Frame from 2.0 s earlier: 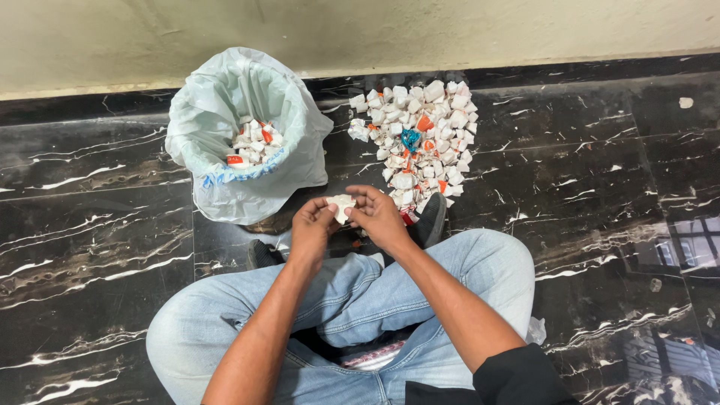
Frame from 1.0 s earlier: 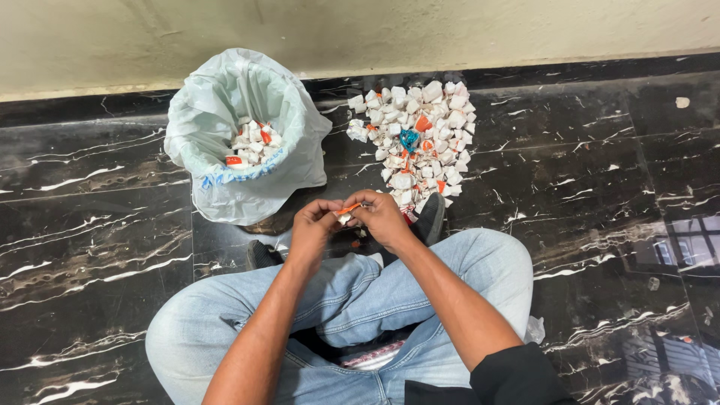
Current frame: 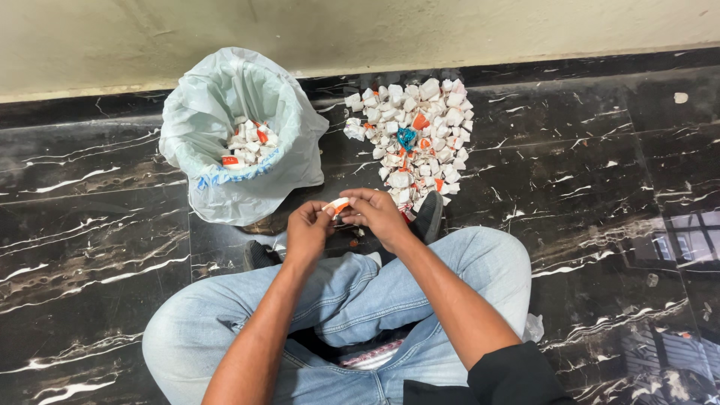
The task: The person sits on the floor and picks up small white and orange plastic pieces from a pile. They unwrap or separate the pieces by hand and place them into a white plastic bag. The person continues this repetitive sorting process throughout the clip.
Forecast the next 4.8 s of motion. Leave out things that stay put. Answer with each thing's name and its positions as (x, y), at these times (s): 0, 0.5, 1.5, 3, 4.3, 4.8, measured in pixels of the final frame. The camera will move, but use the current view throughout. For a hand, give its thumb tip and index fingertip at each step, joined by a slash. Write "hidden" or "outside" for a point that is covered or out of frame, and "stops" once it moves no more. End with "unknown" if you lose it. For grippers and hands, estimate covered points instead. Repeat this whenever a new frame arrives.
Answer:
right hand: (353, 199)/(342, 195) (346, 206)/(343, 202) (342, 215)/(339, 198) (341, 225)/(334, 207) (343, 218)/(339, 210) (350, 214)/(346, 211)

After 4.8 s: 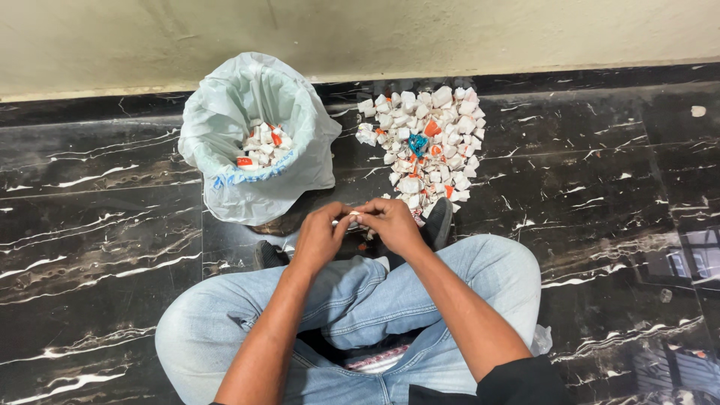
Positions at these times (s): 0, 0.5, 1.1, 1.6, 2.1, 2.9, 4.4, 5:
crumpled white and orange wrapper: (352, 218) (351, 220) (311, 182) hidden hidden hidden hidden hidden
left hand: (352, 217)/(350, 213) (350, 215)/(345, 215) (308, 190)/(306, 181) (269, 175)/(265, 160) (344, 254)/(334, 242) (345, 253)/(333, 241) (335, 136)/(333, 130) (231, 107)/(228, 90)
right hand: (358, 218)/(355, 215) (358, 217)/(353, 215) (366, 212)/(360, 209) (371, 228)/(371, 215) (364, 249)/(358, 241) (370, 235)/(366, 223) (348, 142)/(347, 130) (391, 234)/(387, 219)

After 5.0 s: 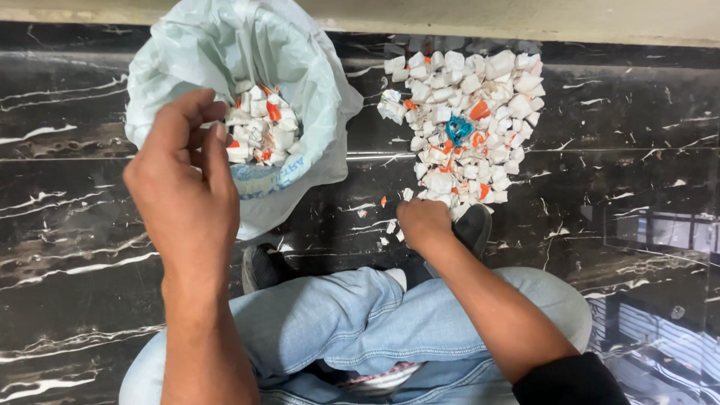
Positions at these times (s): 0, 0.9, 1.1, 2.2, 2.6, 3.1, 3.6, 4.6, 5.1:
flat white plastic piece: hidden hidden hidden hidden (382, 161) (379, 164) (363, 161) hidden hidden
thin white and orange scrap: hidden hidden hidden hidden hidden hidden hidden (376, 160) (364, 168)
left hand: (215, 125)/(208, 96) (388, 188)/(382, 162) (391, 192)/(389, 165) (330, 146)/(325, 117) (372, 178)/(371, 150) (365, 170)/(364, 161) (351, 166)/(349, 160) (348, 166)/(346, 134) (356, 173)/(353, 165)
right hand: (412, 236)/(409, 216) (394, 192)/(399, 157) (391, 192)/(394, 149) (396, 184)/(399, 180) (392, 172)/(399, 161) (387, 174)/(389, 150) (386, 178)/(379, 156) (380, 169)/(377, 159) (386, 182)/(374, 174)

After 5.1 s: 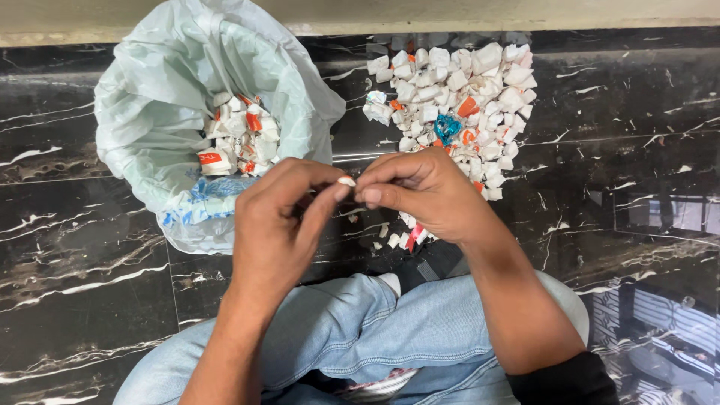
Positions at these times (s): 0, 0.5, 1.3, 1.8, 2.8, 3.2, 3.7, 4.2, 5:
small white plastic piece: hidden hidden hidden (372, 173) (193, 144) hidden hidden hidden hidden
left hand: (337, 188)/(334, 181) (149, 155)/(179, 189) (292, 176)/(290, 150) (371, 225)/(376, 184) (196, 159)/(173, 106) (235, 153)/(213, 112) (368, 208)/(363, 167) (218, 171)/(189, 109) (372, 200)/(375, 169)
right hand: (371, 193)/(359, 185) (386, 201)/(395, 172) (418, 186)/(424, 165) (380, 181)/(374, 167) (402, 170)/(401, 140) (396, 170)/(391, 168) (375, 175)/(374, 169) (435, 181)/(453, 162) (376, 213)/(376, 166)

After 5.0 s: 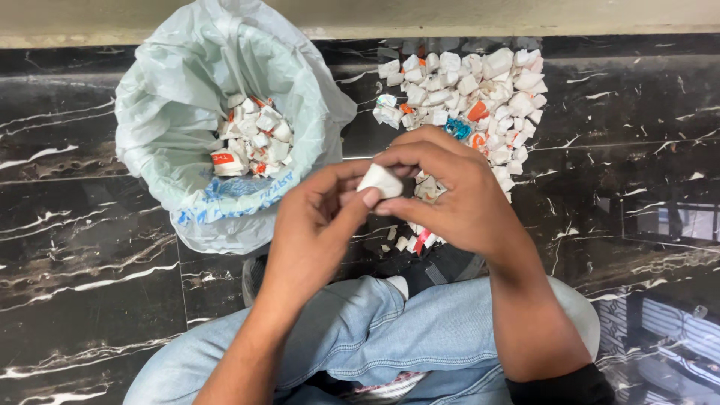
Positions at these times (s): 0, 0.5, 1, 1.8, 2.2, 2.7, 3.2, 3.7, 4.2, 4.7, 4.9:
large white plastic piece: (379, 182) (233, 120) (211, 135) stops
orange and white plastic piece: (413, 166) (413, 166) (404, 170) (363, 191) (361, 200) (350, 220) (360, 219) (352, 222) (134, 138) (263, 85) (263, 85)
left hand: (379, 195)/(381, 165) (248, 154)/(216, 100) (370, 192)/(366, 164) (356, 200)/(355, 189) (351, 213)/(355, 204) (346, 227)/(341, 222) (356, 236)/(357, 233) (348, 242)/(346, 235) (133, 246)/(27, 221) (324, 253)/(318, 232) (329, 251)/(322, 232)
right hand: (383, 208)/(383, 162) (448, 175)/(449, 152) (404, 171)/(407, 159) (385, 202)/(366, 185) (370, 208)/(365, 196) (359, 241)/(351, 230) (370, 236)/(365, 235) (369, 233)/(368, 236) (376, 253)/(381, 242) (399, 209)/(397, 210) (396, 202)/(393, 204)

